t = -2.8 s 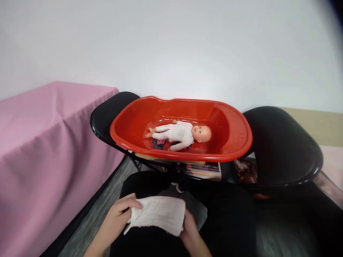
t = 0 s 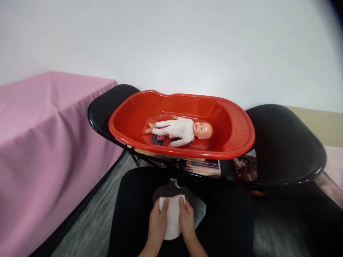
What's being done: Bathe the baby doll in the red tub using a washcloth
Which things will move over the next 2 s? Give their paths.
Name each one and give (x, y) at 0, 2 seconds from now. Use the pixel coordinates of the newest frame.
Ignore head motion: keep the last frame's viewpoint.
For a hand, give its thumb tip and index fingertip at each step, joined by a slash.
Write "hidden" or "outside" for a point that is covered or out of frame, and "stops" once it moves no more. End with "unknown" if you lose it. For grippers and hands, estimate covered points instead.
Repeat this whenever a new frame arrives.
right hand: (181, 196)/(173, 201) (175, 202)/(174, 202)

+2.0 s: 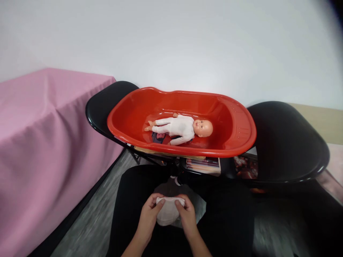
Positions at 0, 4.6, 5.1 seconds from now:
white washcloth: (168, 211) (206, 119) (207, 120)
right hand: (175, 200)/(174, 199) (201, 117)/(204, 124) (202, 118)/(208, 126)

